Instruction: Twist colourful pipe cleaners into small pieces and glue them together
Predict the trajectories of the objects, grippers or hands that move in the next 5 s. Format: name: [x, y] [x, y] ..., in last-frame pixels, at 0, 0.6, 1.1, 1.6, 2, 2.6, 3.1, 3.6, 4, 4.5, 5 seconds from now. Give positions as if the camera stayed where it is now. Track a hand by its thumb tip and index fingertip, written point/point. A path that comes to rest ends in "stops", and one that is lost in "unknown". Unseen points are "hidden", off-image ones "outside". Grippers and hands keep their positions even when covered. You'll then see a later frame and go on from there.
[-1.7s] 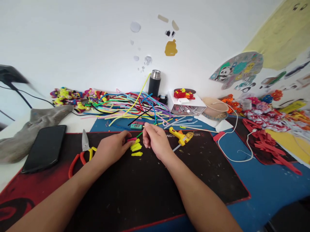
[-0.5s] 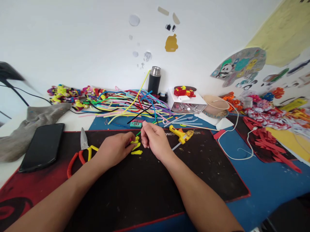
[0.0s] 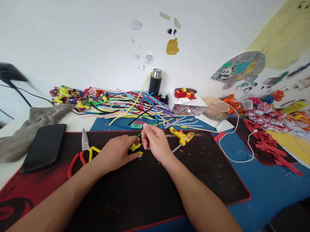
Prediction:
left hand: [140, 154]/[136, 147] [124, 127]/[120, 127] [134, 124]/[138, 126] unknown
right hand: [142, 123]/[142, 138] [135, 131]/[135, 145] [128, 138]/[133, 150] [123, 144]/[130, 152] [119, 148]/[127, 154] [117, 152]/[125, 156] [118, 153]/[126, 157] [117, 155]/[126, 158] [118, 155]/[126, 158] [116, 157]/[124, 158] [113, 161]/[122, 160]

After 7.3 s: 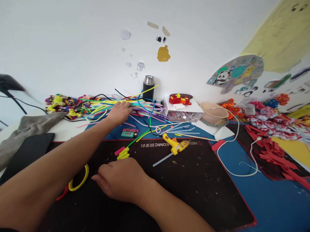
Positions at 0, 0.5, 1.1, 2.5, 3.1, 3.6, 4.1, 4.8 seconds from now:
orange pipe cleaner: hidden [131, 105] [134, 104] [120, 139] [118, 142] [120, 138] [117, 144] [116, 160]
left hand: [130, 112]/[131, 112] [131, 105]/[129, 105] [130, 97]/[130, 94] [96, 137]/[98, 132] [97, 130]/[103, 134] [95, 125]/[95, 132] [94, 128]/[98, 130] [109, 145]/[114, 144]
right hand: [93, 180]/[104, 176] [92, 178]/[105, 175] [94, 174]/[106, 172] [134, 128]/[130, 138] [125, 133]/[120, 142] [134, 128]/[130, 136] [139, 126]/[134, 131] [113, 146]/[111, 155]

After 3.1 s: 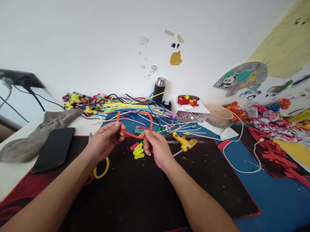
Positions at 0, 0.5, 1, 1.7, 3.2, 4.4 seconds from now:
orange pipe cleaner: [139, 137] [141, 133] [138, 138] [138, 152] [131, 155] [129, 157]
left hand: [124, 124]/[125, 129] [119, 121]/[118, 127] [119, 123]/[119, 126] [134, 138]/[135, 138] [137, 139]/[136, 140] [139, 139]/[139, 144]
right hand: [147, 129]/[140, 137] [155, 124]/[149, 131] [158, 123]/[152, 127] [136, 140]/[133, 148] [131, 144]/[129, 151] [138, 136]/[139, 138]

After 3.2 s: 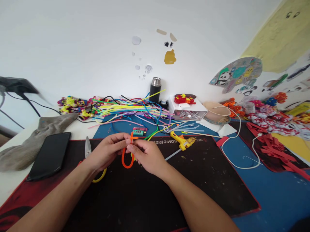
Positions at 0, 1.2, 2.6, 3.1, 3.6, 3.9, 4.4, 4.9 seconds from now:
orange pipe cleaner: [128, 157] [125, 159] [133, 157] [139, 159] [139, 162] [138, 162] [137, 151] [140, 136]
left hand: [132, 140]/[132, 142] [135, 140]/[136, 145] [133, 134]/[134, 140] [142, 143]/[140, 153] [142, 146]/[140, 157] [142, 145]/[139, 157] [146, 158]/[148, 152] [138, 142]/[132, 154]
right hand: [127, 146]/[126, 153] [134, 138]/[136, 139] [137, 135]/[137, 140] [135, 136]/[136, 141] [134, 138]/[133, 142] [134, 138]/[134, 143] [140, 133]/[140, 139] [151, 125]/[152, 133]

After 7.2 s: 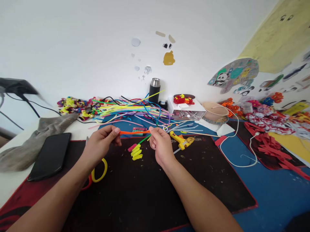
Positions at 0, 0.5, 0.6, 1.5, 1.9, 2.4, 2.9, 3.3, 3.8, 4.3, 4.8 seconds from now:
orange pipe cleaner: [134, 133] [134, 133] [134, 134] [131, 121] [141, 133] [142, 134] [137, 142] [130, 157] [132, 154] [134, 154] [136, 155]
left hand: [122, 129]/[119, 138] [122, 128]/[114, 143] [124, 128]/[115, 143] [119, 126]/[117, 132] [129, 132]/[127, 140] [132, 137]/[128, 143] [133, 137]/[137, 137] [133, 141]/[135, 144] [130, 137]/[133, 137] [130, 136]/[134, 137] [133, 141]/[134, 139]
right hand: [149, 127]/[154, 136] [149, 128]/[152, 138] [149, 128]/[153, 138] [141, 131]/[138, 134] [139, 133]/[134, 132] [144, 129]/[137, 131] [135, 137]/[134, 142] [124, 148]/[126, 155] [128, 142]/[127, 152] stops

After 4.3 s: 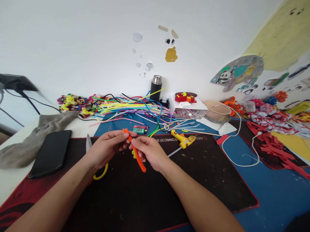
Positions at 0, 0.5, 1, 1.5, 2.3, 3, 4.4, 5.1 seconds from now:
orange pipe cleaner: [136, 152] [137, 153] [137, 152] [135, 148] [129, 144] [126, 134] [120, 118] [141, 129]
left hand: [131, 134]/[135, 135] [134, 139]/[135, 137] [134, 137]/[134, 138] [130, 135]/[130, 135] [126, 132]/[119, 137] [123, 127]/[116, 130] [105, 116]/[100, 121] [127, 129]/[122, 132]
right hand: [131, 138]/[130, 149] [131, 139]/[130, 150] [131, 138]/[131, 149] [130, 141]/[131, 150] [128, 142]/[130, 156] [136, 135]/[133, 147] [142, 129]/[139, 137] [143, 129]/[140, 133]

